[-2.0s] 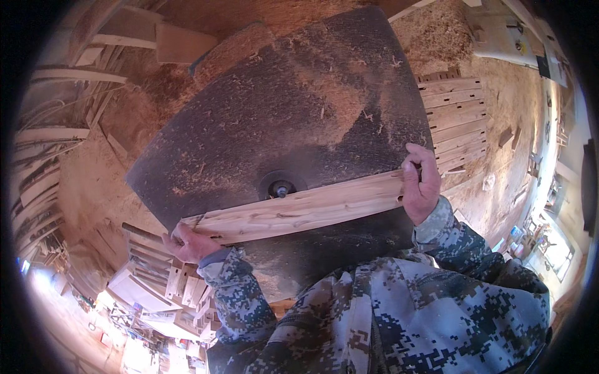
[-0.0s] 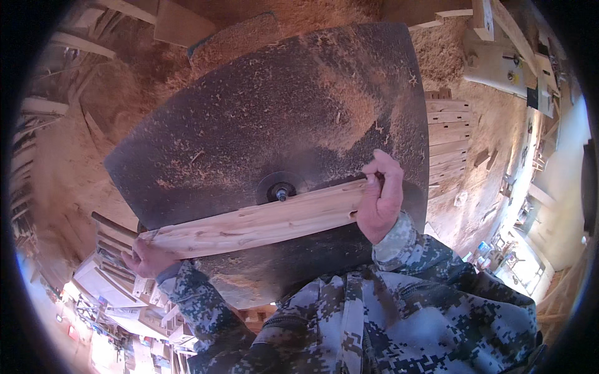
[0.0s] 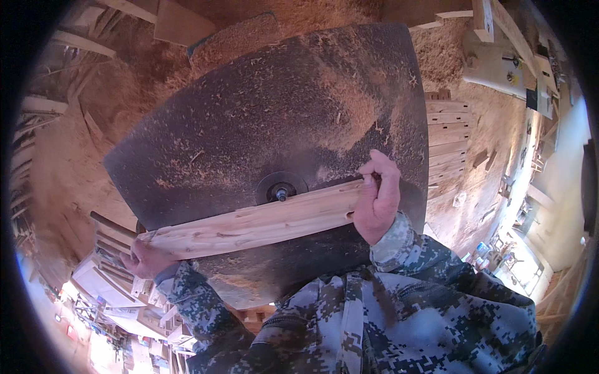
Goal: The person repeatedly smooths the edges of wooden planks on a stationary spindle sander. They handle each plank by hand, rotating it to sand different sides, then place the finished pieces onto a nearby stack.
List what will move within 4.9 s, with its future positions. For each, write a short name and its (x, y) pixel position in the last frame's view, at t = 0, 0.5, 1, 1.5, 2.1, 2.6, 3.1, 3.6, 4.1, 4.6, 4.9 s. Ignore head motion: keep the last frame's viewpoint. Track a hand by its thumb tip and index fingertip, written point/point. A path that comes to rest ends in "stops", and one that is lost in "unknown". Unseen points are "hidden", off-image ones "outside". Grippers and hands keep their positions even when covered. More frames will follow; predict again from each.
slotted wooden plank with dark knots: (270, 222) (241, 235) (238, 237) (230, 242) (566, 231) (359, 238) (347, 235) (342, 233) (340, 232) (338, 230) (331, 226)
left hand: (135, 241)/(125, 248) (131, 256)/(124, 266) (132, 257)/(125, 267) (125, 269)/(115, 259) (494, 297)/(560, 280) (307, 247)/(309, 234) (240, 227)/(225, 216) (231, 208)/(214, 197) (228, 203)/(210, 190) (227, 199)/(207, 188) (205, 197)/(184, 190)
right hand: (374, 178)/(375, 152) (335, 189)/(329, 155) (331, 191)/(323, 155) (335, 203)/(331, 177) (492, 268)/(516, 221) (403, 239)/(394, 235) (433, 209)/(430, 208) (425, 222)/(421, 220) (423, 225)/(421, 222) (424, 228)/(421, 223) (429, 220)/(428, 211)

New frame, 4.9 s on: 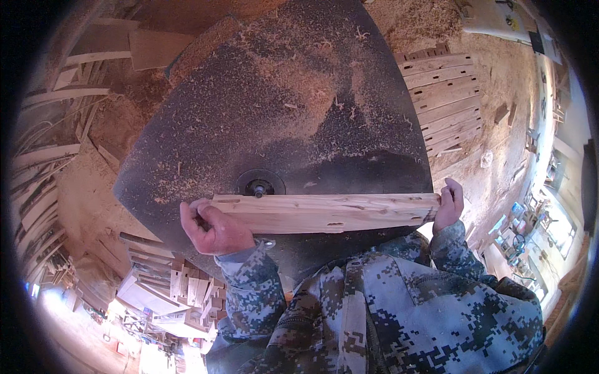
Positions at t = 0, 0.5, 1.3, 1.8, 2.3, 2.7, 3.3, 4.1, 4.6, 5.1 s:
slotted wooden plank with dark knots: (328, 213) (296, 211) (254, 219) (250, 224) (248, 225) (246, 230) (237, 235) (227, 241) (240, 224) (239, 228)
left hand: (199, 206)/(182, 203) (166, 213)/(153, 211) (139, 241)/(140, 236) (145, 250)/(152, 242) (147, 251)/(152, 245) (161, 259)/(164, 256) (160, 268)/(159, 264) (171, 275)/(173, 272) (165, 250)/(180, 248) (165, 255)/(172, 251)
right hand: (445, 191)/(444, 181) (433, 176)/(433, 162) (364, 163)/(365, 142) (337, 166)/(334, 143) (332, 163)/(329, 138) (325, 169)/(321, 142) (304, 173)/(297, 144) (267, 219)/(247, 206) (311, 203)/(314, 177) (306, 202)/(315, 187)

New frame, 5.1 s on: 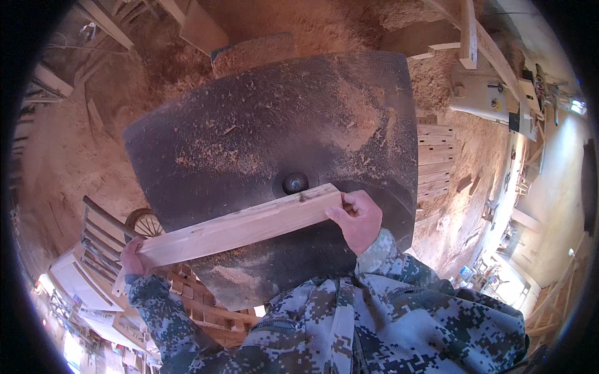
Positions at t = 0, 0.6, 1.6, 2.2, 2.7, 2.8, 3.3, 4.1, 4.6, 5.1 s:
slotted wooden plank with dark knots: (239, 228) (237, 230) (221, 261) (367, 259) (353, 221) (352, 219) (376, 208) (375, 223) (370, 227) (360, 235)
left hand: (132, 240)/(139, 238) (124, 242)/(132, 240) (128, 303)/(118, 270) (373, 323)/(372, 280) (357, 228)/(346, 211) (355, 219)/(345, 205) (373, 226)/(372, 211) (381, 209)/(370, 211) (374, 218)/(363, 223) (359, 228)/(351, 233)
right hand: (327, 210)/(335, 200) (322, 214)/(330, 200) (356, 232)/(358, 199) (407, 247)/(420, 241) (370, 255)/(372, 235) (372, 255)/(369, 236) (398, 243)/(405, 231) (392, 256)/(403, 240) (389, 262)/(398, 243) (387, 262)/(395, 244)

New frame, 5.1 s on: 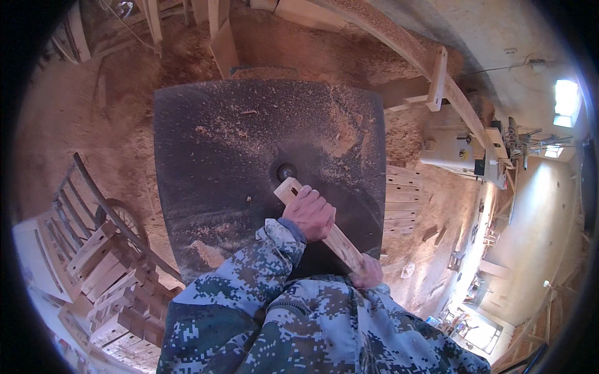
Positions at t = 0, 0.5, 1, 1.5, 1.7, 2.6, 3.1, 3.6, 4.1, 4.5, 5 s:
slotted wooden plank with dark knots: (329, 234) (334, 233) (330, 230) (332, 238) (338, 246) (423, 297) (413, 259) (441, 200) (425, 193) (421, 207) hidden
left hand: (331, 211)/(324, 215) (344, 212)/(338, 212) (344, 212)/(339, 211) (337, 212)/(332, 213) (333, 213)/(328, 213) (365, 250)/(367, 222) (348, 247)/(359, 223) (349, 246)/(359, 228) (350, 248)/(360, 231) (353, 238)/(367, 221) (255, 317)/(246, 310)
right hand: (352, 272)/(361, 254) (355, 271)/(362, 250) (350, 270)/(358, 250) (352, 267)/(357, 249) (353, 266)/(357, 247) (369, 272)/(353, 259) (364, 260)/(361, 254) (397, 213)/(400, 210) (386, 226)/(388, 224) (337, 261)/(337, 257) (332, 274)/(329, 271)

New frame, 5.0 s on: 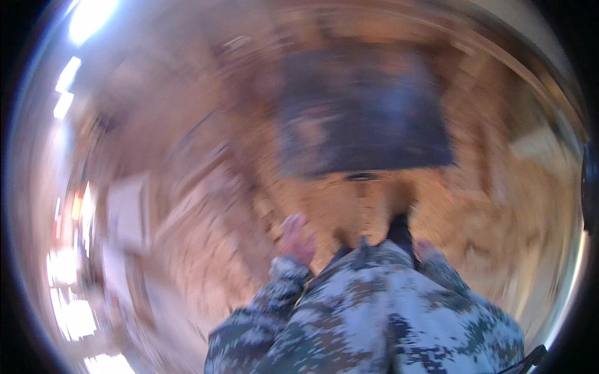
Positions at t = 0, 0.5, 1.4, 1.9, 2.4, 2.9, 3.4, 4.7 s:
pale slotted wooden plank: hidden (245, 284) (254, 277) (234, 267) (253, 235) (261, 233) (241, 247) (347, 146)
left hand: (309, 236)/(302, 220) (239, 282)/(245, 287) (237, 288)/(241, 283) (225, 283)/(221, 271) (248, 242)/(249, 234) (260, 220)/(264, 218) (244, 264)/(229, 228) (338, 187)/(325, 180)
right hand: (414, 246)/(411, 246) (427, 191)/(424, 186) (415, 200)/(413, 193) (274, 225)/(271, 225) (290, 221)/(292, 234) (319, 227)/(307, 219) (329, 232)/(306, 243) (378, 183)/(365, 156)

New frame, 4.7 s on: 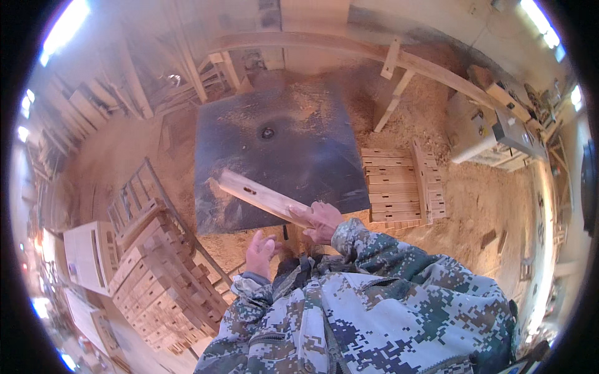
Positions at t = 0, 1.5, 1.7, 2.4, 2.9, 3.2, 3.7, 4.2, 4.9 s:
pale slotted wooden plank: (273, 201) (323, 175) (322, 175) (310, 183) (323, 175) (316, 174) (318, 175) (307, 181) (318, 174)
left hand: (269, 241)/(258, 232) (319, 161)/(318, 158) (318, 160)/(316, 157) (307, 166)/(307, 159) (317, 160)/(317, 152) (312, 161)/(312, 153) (313, 159)/(311, 153) (304, 164)/(304, 155) (314, 158)/(314, 152)
right hand: (308, 234)/(291, 210) (345, 209)/(348, 183) (345, 211)/(345, 185) (337, 219)/(341, 193) (341, 208)/(346, 187) (337, 205)/(341, 185) (336, 211)/(341, 190) (332, 213)/(335, 190) (337, 208)/(343, 186)

